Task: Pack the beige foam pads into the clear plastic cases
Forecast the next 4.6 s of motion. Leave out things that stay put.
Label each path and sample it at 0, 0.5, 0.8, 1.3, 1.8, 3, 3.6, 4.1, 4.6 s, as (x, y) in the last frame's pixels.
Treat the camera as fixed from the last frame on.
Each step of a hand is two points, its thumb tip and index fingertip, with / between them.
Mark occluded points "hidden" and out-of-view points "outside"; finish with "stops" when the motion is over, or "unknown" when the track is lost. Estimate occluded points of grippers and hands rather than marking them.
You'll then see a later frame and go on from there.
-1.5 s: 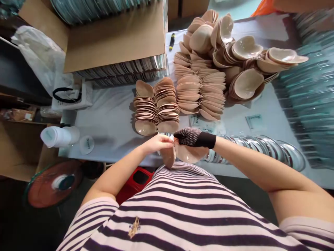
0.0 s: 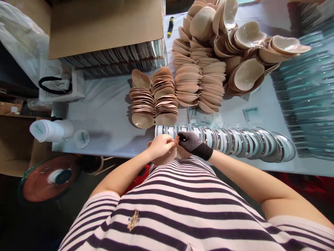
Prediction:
beige foam pad pair: (171, 154) (170, 150) (168, 154) (170, 159) (170, 161) (171, 148) (162, 139) (175, 131) (173, 130)
left hand: (174, 142)/(174, 146) (176, 137)/(176, 141) (177, 141)/(176, 144) (176, 146)/(177, 149) (178, 155)/(173, 158) unknown
right hand: (179, 140)/(176, 141) (177, 135)/(177, 137) (177, 138)/(178, 140) (180, 144)/(178, 145) (180, 145)/(179, 144) (171, 137)/(167, 131) (203, 107)/(202, 109) (185, 116)/(185, 115) (204, 110)/(202, 110)

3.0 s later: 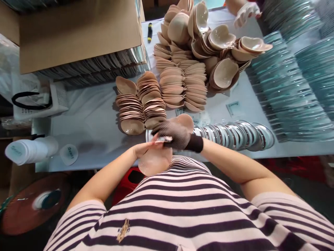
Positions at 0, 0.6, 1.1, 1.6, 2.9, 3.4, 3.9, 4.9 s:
beige foam pad pair: (162, 152) (153, 143) (165, 134) (163, 133) (179, 141) (197, 148) (204, 159) (190, 147)
small printed sachet: hidden hidden hidden hidden (180, 147) (193, 148) (198, 162) hidden
right hand: (160, 141)/(156, 136) (189, 107)/(189, 109) (173, 118)/(173, 117) (191, 110)/(189, 110) (176, 151)/(180, 148) (199, 155)/(198, 152) (203, 166)/(208, 162) (189, 150)/(193, 146)

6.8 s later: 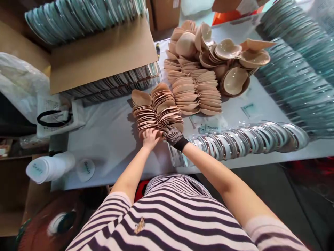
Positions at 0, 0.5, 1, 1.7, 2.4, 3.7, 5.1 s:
beige foam pad pair: (161, 134) (160, 133) (173, 163) (179, 174) (194, 185) (184, 160) (193, 142)
left hand: (159, 137)/(158, 131) (162, 135)/(163, 136) (170, 149)/(171, 150) (185, 158)/(181, 159) (191, 174)/(188, 173) (181, 152)/(185, 149) (190, 141)/(190, 140)
right hand: (166, 135)/(163, 133) (163, 133)/(164, 133) (174, 143)/(173, 145) (187, 144)/(184, 145) (193, 171)/(191, 172) (181, 155)/(178, 146) (193, 153)/(198, 140)

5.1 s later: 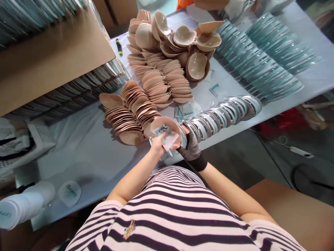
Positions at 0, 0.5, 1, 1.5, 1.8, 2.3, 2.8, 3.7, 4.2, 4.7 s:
beige foam pad pair: (166, 132) (180, 155) (201, 157) (189, 152) (183, 155) (181, 145) (181, 144) (181, 145) hidden hidden
small printed sachet: (166, 136) (181, 161) (197, 162) hidden hidden hidden hidden hidden hidden hidden
left hand: (168, 131)/(168, 131) (180, 155)/(180, 151) (179, 147)/(184, 141) (181, 149)/(180, 145) (179, 144)/(180, 143) (181, 147)/(186, 126) (176, 146)/(184, 127) (179, 147)/(184, 130) (179, 143)/(183, 136) (178, 137)/(179, 135)
right hand: (170, 142)/(173, 129) (187, 158)/(187, 153) (205, 163)/(206, 157) (192, 161)/(196, 153) (184, 163)/(188, 155) (182, 151)/(184, 145) (184, 151)/(186, 148) (181, 147)/(181, 147) (181, 145)/(180, 145) (181, 151)/(186, 153)

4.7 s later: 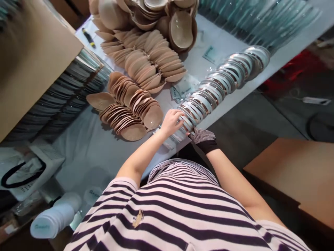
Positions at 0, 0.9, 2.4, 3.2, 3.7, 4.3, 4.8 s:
beige foam pad pair: (144, 125) (145, 128) (166, 157) (166, 151) (169, 152) (169, 157) (170, 152)
left hand: (180, 120)/(181, 117) (141, 121)/(145, 125) (165, 142)/(164, 149) (166, 140)/(167, 143) (167, 142)/(170, 144) (174, 145)/(171, 149) (170, 139)/(171, 139)
right hand: (187, 133)/(192, 133) (148, 114)/(144, 117) (166, 144)/(169, 143) (166, 136)/(167, 137) (166, 136)/(168, 139) (172, 143)/(173, 144) (176, 136)/(177, 135)

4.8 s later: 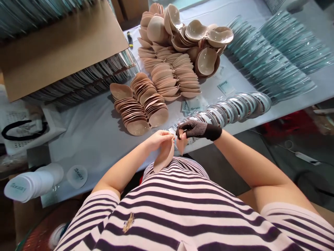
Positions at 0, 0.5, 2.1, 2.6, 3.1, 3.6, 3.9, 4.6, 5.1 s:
beige foam pad pair: (170, 151) (166, 151) (165, 136) (163, 133) (173, 133) (172, 126) (176, 125) (186, 132) (193, 126)
small printed sachet: hidden hidden (188, 108) (190, 104) (185, 122) (179, 142) (186, 141) (185, 133) (189, 128)
left hand: (174, 140)/(173, 142) (166, 132)/(171, 136) (161, 130)/(165, 129) (159, 127)/(162, 126) (162, 121)/(168, 118) (170, 126)/(169, 125) (171, 124)/(170, 121) (181, 128)/(180, 124) (185, 125)/(182, 117)
right hand: (181, 139)/(181, 139) (163, 143)/(159, 134) (191, 110)/(190, 106) (194, 94)/(193, 92) unknown

